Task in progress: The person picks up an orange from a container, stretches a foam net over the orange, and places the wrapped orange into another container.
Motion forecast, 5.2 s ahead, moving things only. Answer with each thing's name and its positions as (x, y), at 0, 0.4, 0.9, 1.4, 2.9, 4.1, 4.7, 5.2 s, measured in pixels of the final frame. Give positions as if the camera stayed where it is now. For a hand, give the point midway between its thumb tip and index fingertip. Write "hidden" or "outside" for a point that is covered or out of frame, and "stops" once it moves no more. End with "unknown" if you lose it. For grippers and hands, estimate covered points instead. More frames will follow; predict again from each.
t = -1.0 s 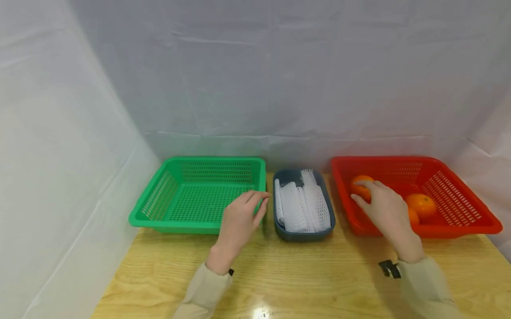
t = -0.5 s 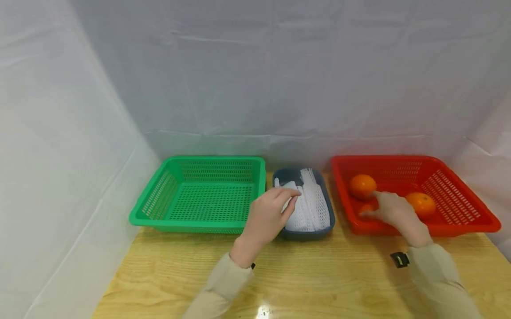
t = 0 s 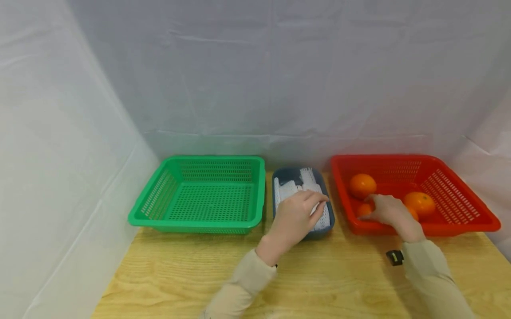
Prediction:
orange: (368, 211) (368, 201) (367, 191) (348, 202) (307, 228) (294, 258) (293, 262) (293, 263)
left hand: (317, 200) (327, 203) (336, 200) (338, 201) (296, 226) (285, 253) (284, 257) (287, 258)
right hand: (352, 209) (354, 196) (354, 185) (339, 194) (304, 224) (286, 255) stops

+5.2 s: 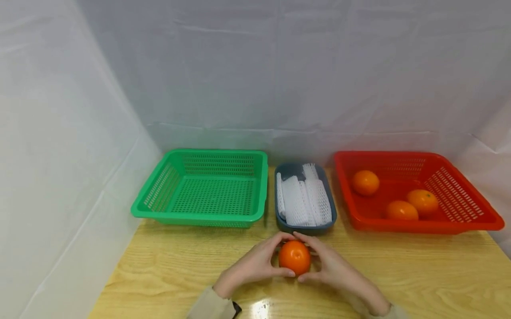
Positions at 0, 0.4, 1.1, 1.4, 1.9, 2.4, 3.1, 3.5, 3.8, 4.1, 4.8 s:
white foam net: (295, 201) (295, 201) (295, 201) (295, 201) (300, 194) (310, 187) (307, 198) (304, 209) (300, 212) (303, 225) (292, 227)
left hand: (288, 252) (288, 251) (289, 250) (290, 251) (290, 249) (284, 229) (273, 207) (273, 200) (273, 200) (282, 207) (283, 213)
right hand: (288, 252) (297, 226) (293, 199) (293, 203) (300, 197) (306, 195) (298, 212) (293, 219) (297, 216) (296, 215) (291, 219)

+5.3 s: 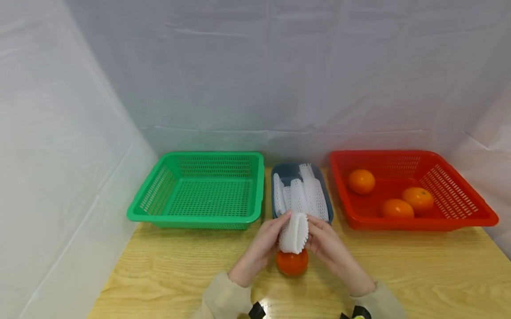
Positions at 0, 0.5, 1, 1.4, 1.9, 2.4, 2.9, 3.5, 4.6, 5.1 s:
orange: (292, 260) (292, 260) (292, 260) (292, 260) (292, 260) (292, 260) (293, 259) (292, 261) (288, 247) (288, 242)
white foam net: (294, 233) (293, 231) (293, 238) (291, 248) (290, 254) (292, 257) (293, 259) (292, 261) (288, 248) (290, 243)
left hand: (288, 215) (283, 211) (280, 218) (278, 225) (274, 230) (276, 234) (274, 235) (276, 237) (274, 228) (272, 222)
right hand: (291, 217) (293, 219) (295, 220) (295, 231) (293, 237) (297, 238) (299, 243) (296, 247) (290, 231) (293, 229)

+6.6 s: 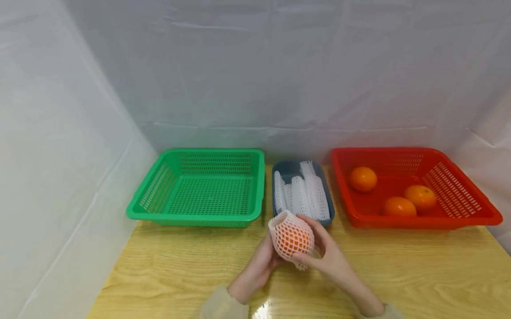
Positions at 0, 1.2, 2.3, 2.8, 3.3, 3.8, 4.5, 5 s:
orange: (292, 237) (293, 228) (262, 202) (224, 180) (230, 189) (233, 199) stops
white foam net: (291, 237) (293, 228) (264, 206) (219, 183) (229, 193) (231, 201) (230, 202) (227, 205)
left hand: (274, 217) (278, 215) (256, 194) (219, 172) (227, 182) (228, 189) (228, 184) (228, 183)
right hand: (288, 231) (290, 220) (291, 215) (347, 190) (380, 185) (378, 196) (378, 200) (379, 191)

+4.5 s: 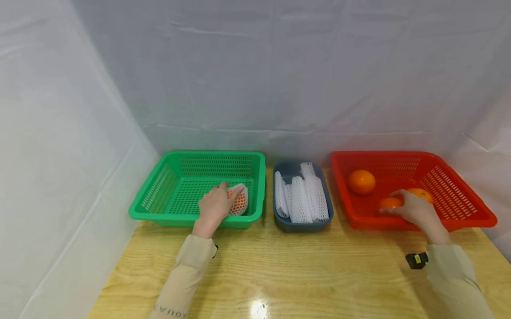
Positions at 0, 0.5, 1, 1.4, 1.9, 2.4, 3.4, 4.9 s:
orange: (393, 206) (394, 202) (398, 194) (398, 191) (388, 194) (362, 201) (332, 206) (300, 234)
left hand: (229, 186) (229, 185) (233, 176) (258, 173) (297, 179) (321, 192) (324, 198) (291, 229)
right hand: (376, 202) (377, 193) (385, 185) (387, 182) (376, 186) (352, 195) (326, 205) (297, 231)

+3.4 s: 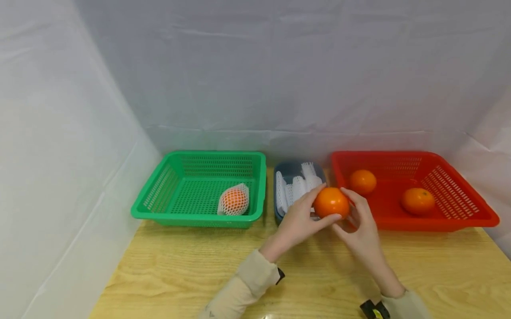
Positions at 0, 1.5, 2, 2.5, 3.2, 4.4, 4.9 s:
orange: (331, 205) (299, 233) (298, 243) (298, 248) (298, 249) (299, 255) (299, 256)
left hand: (324, 197) (292, 229) (292, 237) (291, 241) (292, 243) (292, 247) (294, 248)
right hand: (326, 205) (297, 230) (295, 239) (295, 243) (295, 244) (304, 213) (303, 195)

